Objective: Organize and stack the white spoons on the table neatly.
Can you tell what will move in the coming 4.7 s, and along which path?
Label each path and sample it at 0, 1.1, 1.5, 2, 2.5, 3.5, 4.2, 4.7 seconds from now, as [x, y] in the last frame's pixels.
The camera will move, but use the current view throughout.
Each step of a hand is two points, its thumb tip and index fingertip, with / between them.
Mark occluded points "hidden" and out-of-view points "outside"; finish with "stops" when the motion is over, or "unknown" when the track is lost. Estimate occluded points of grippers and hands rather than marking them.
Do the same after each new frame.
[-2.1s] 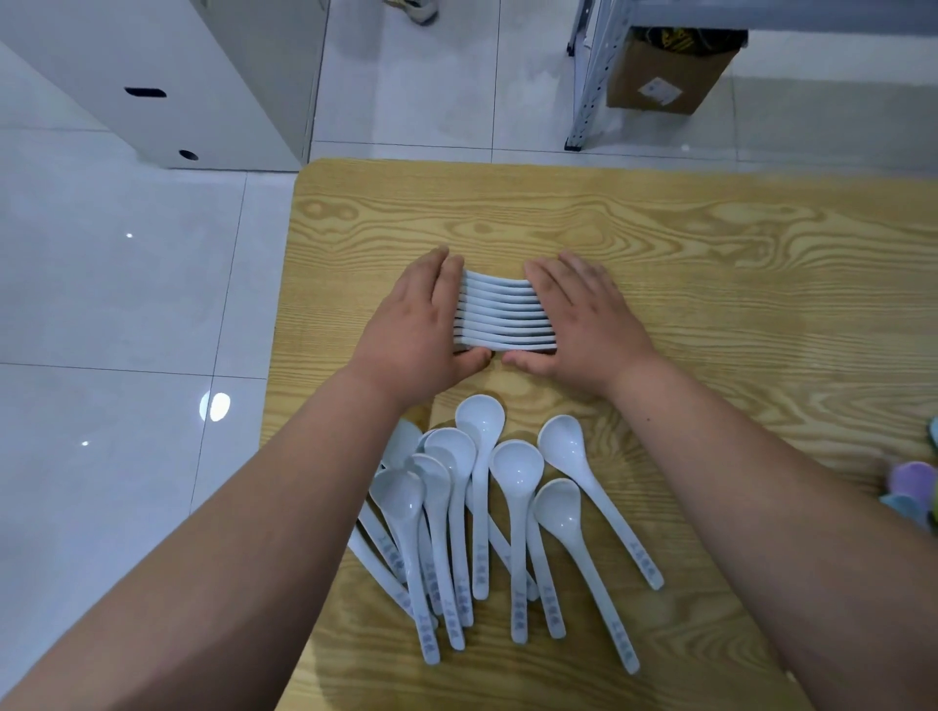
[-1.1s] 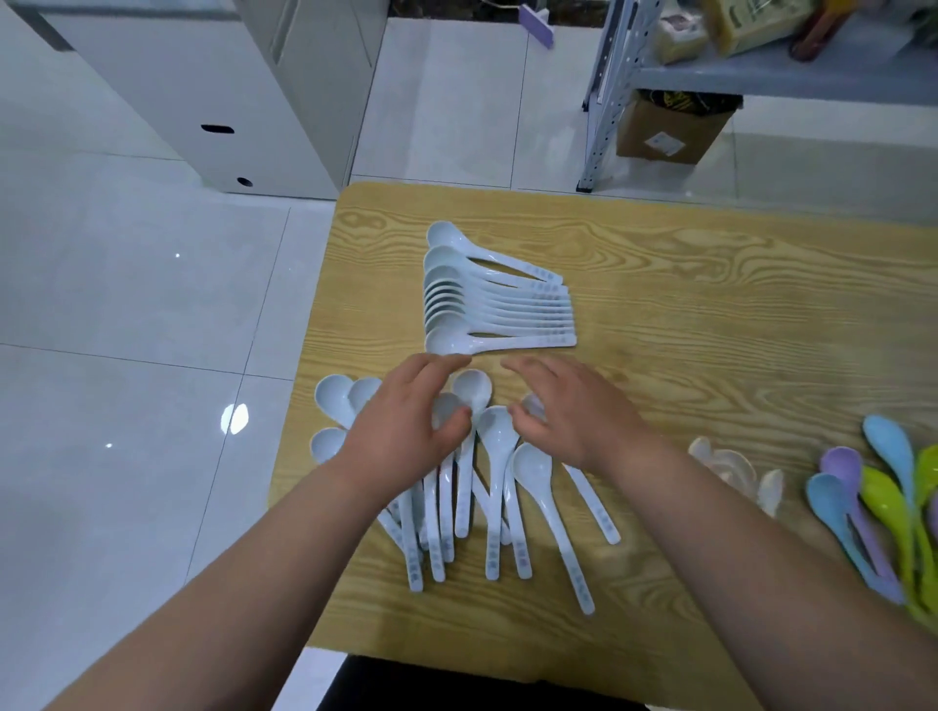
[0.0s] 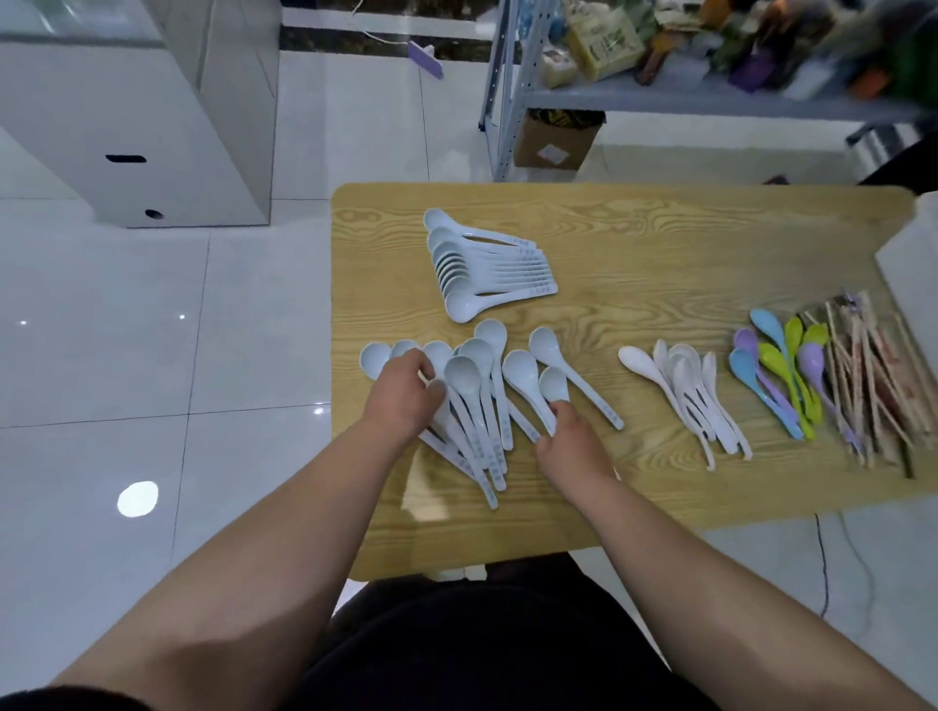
small bunch of white soup spoons: hidden [473, 457] [495, 338] [512, 185] [462, 227] hidden hidden hidden
left hand: [432, 383]/[426, 382] [435, 392]/[438, 376] [473, 329]/[491, 306] [500, 306]/[489, 249] [488, 305]/[480, 247] [483, 301]/[441, 218] [486, 295]/[451, 232] [480, 281]/[459, 228]
right hand: [545, 435]/[548, 410] [489, 449]/[461, 482] [533, 357]/[510, 355] [534, 205]/[525, 204] [490, 237]/[477, 220] [505, 302]/[490, 234] [501, 300]/[493, 232] [497, 283]/[491, 227]

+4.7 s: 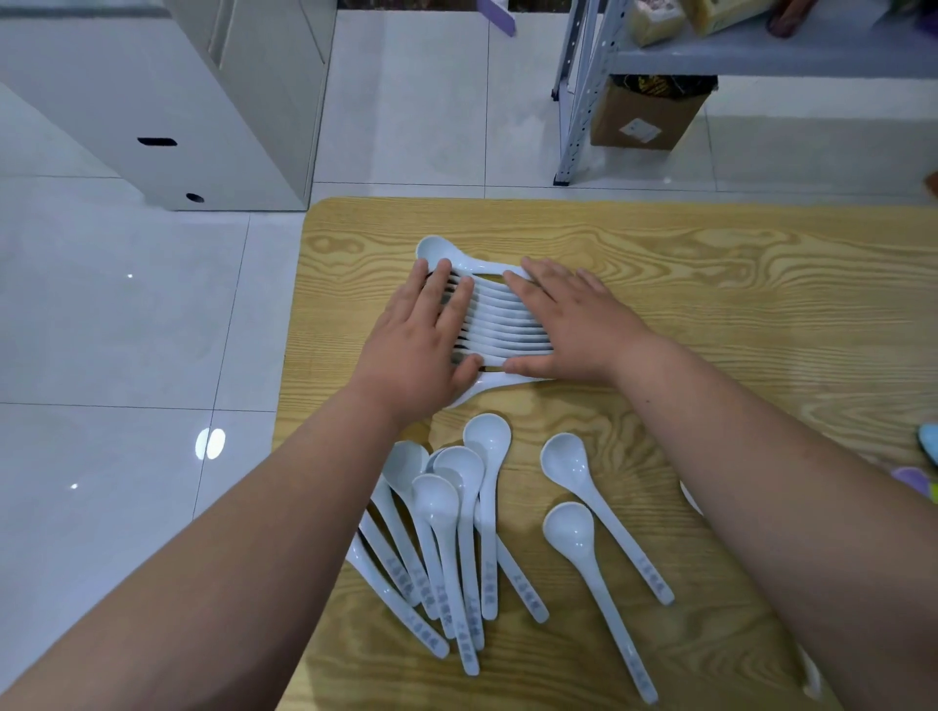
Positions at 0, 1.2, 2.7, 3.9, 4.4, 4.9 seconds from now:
small bunch of white soup spoons: hidden [447, 537] [419, 692] [488, 391] [490, 385] [485, 396]
left hand: [481, 354]/[459, 274] [320, 524]/[319, 519] [382, 620]/[399, 592] [449, 407]/[441, 388] [451, 397]/[430, 390] [448, 397]/[421, 385]
right hand: [505, 359]/[511, 270] [437, 584]/[467, 518] [424, 706]/[405, 619] [555, 403]/[531, 368] [537, 406]/[535, 379] [522, 411]/[521, 385]

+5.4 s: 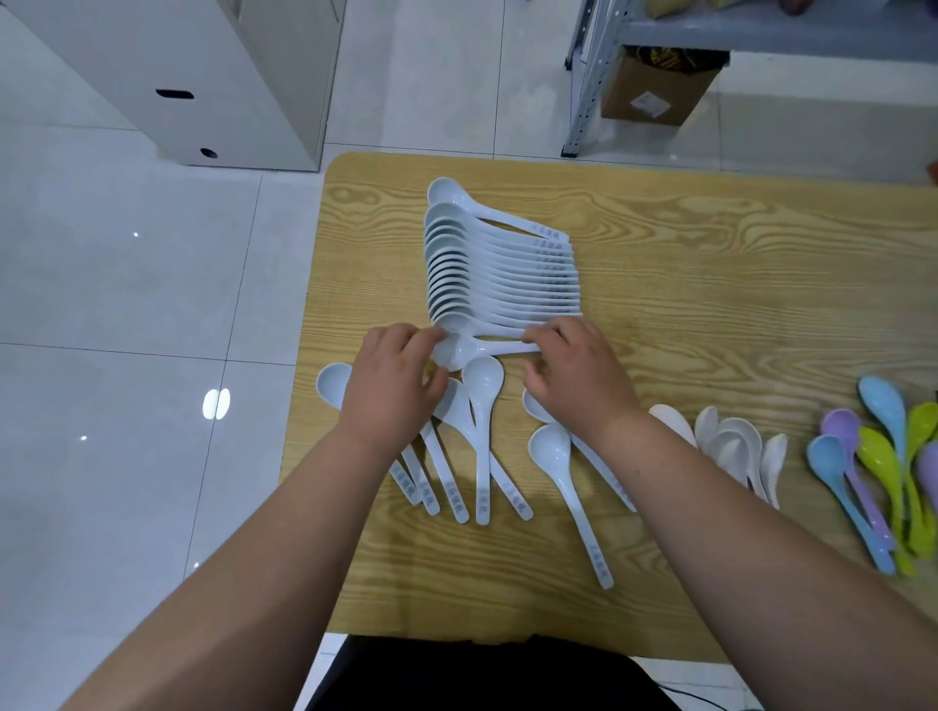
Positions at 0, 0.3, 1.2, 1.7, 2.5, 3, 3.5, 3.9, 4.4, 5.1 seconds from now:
small bunch of white soup spoons: hidden hidden [549, 492] [527, 571] outside outside [390, 582] [480, 435] [501, 368] [492, 353]
left hand: [435, 368]/[434, 334] [478, 388]/[474, 341] [507, 464]/[512, 450] [453, 469]/[463, 471] [289, 612]/[314, 586] [278, 607]/[287, 584] [367, 539]/[376, 519] [443, 439]/[450, 404] [463, 377]/[455, 352] [448, 371]/[424, 337]
right hand: [539, 364]/[532, 342] [560, 454]/[569, 399] [590, 523]/[562, 478] [536, 596]/[506, 608] outside outside/[330, 707] [438, 601]/[437, 617] [514, 451]/[509, 416] [533, 387]/[533, 358] [528, 373]/[536, 352]

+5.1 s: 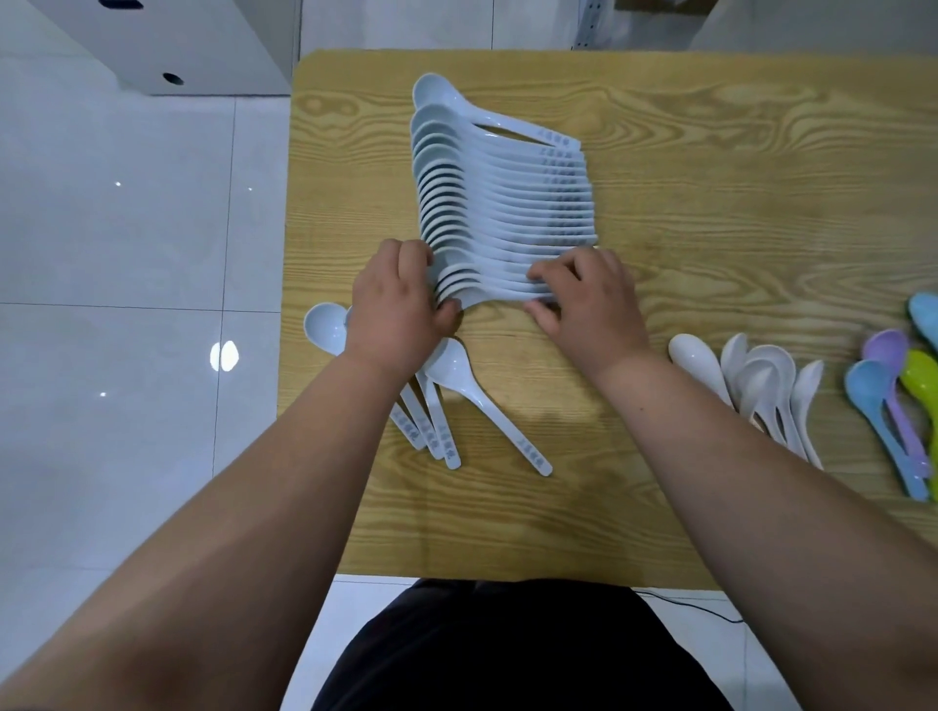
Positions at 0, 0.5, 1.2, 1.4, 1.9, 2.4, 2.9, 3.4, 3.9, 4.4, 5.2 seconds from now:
white soup spoon: [336, 336] [336, 336] [372, 378] [372, 398] [342, 450] [317, 512] [353, 579] [499, 621] hidden hidden hidden
small bunch of white soup spoons: hidden hidden [466, 383] [459, 385] [391, 366] [359, 469] [357, 603] [514, 573] [603, 550] [581, 542] [501, 370]
left hand: [447, 306]/[418, 269] [449, 299]/[417, 274] [337, 325]/[333, 292] [311, 356]/[328, 335] [291, 411]/[308, 385] [270, 438]/[285, 432] [286, 487]/[301, 488] [471, 477]/[475, 500] [539, 423]/[552, 420] [545, 450]/[531, 439] [466, 381]/[481, 347]
right hand: [536, 306]/[544, 281] [524, 305]/[539, 280] [475, 414]/[476, 364] [484, 415]/[468, 373] [405, 407]/[409, 374] [377, 499]/[361, 488] [368, 639]/[347, 622] [518, 624]/[494, 602] [615, 577]/[583, 502] [573, 561]/[554, 549] [555, 376]/[544, 355]

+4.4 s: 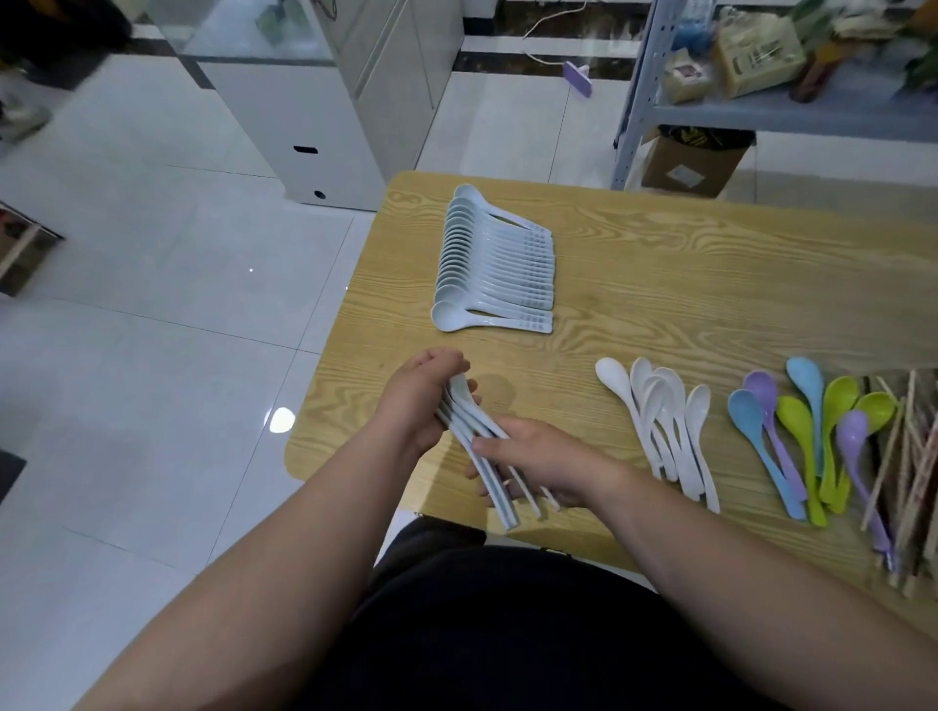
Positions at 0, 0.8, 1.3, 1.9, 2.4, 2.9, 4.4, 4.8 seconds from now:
row of nested white spoons: [494, 265] [494, 265] [494, 265] [494, 264] [498, 275] [494, 279] [466, 343] [462, 343]
small bunch of white soup spoons: [482, 438] [469, 355] [470, 348] [476, 326] hidden hidden hidden hidden
left hand: [467, 364]/[463, 364] [442, 353]/[456, 331] [445, 351]/[450, 330] [465, 327]/[450, 282] [462, 326]/[457, 286] [465, 325]/[474, 316] [460, 408]/[468, 371] [458, 408]/[468, 370]
right hand: [472, 443]/[465, 445] [508, 369]/[504, 356] [490, 358]/[499, 335] [497, 340]/[501, 324] [480, 210]/[490, 189] [485, 223]/[470, 221] [470, 305]/[468, 285] [472, 307]/[476, 292]

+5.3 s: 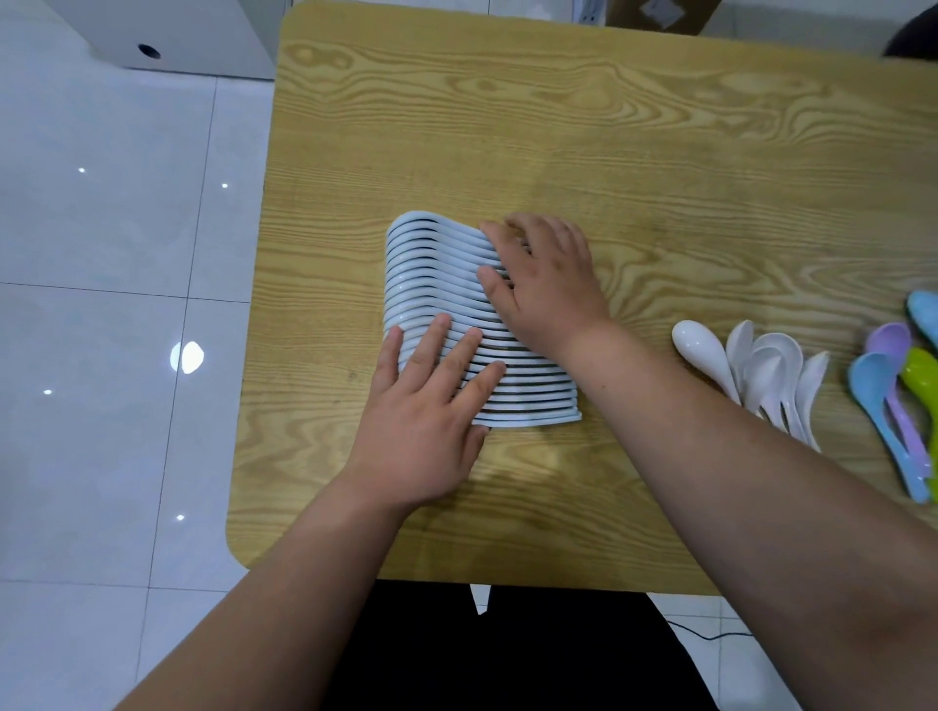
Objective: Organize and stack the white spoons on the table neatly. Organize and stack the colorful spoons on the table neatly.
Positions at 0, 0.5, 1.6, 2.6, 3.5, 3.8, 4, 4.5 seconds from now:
row of nested white spoons: [478, 324] [468, 318] stops
white hook-handled spoon: hidden hidden hidden [793, 420] [793, 420] [769, 421] [751, 429] [774, 544]
white hook-handled spoon: [809, 396] [809, 396] [809, 396] [809, 396] [809, 396] [786, 400] [800, 399] [843, 427]
left hand: [477, 417]/[485, 357] [470, 410]/[475, 353] [481, 411]/[483, 340] [715, 567]/[733, 497] [821, 510]/[818, 477] [767, 415]/[722, 399] [744, 417]/[718, 402] [777, 526]/[756, 497]
right hand: [489, 266]/[493, 227] [474, 266]/[477, 215] [523, 281]/[539, 216] [816, 589]/[791, 544] [870, 483]/[850, 436] [789, 461]/[797, 414] [809, 457]/[802, 417] [857, 475]/[859, 452]

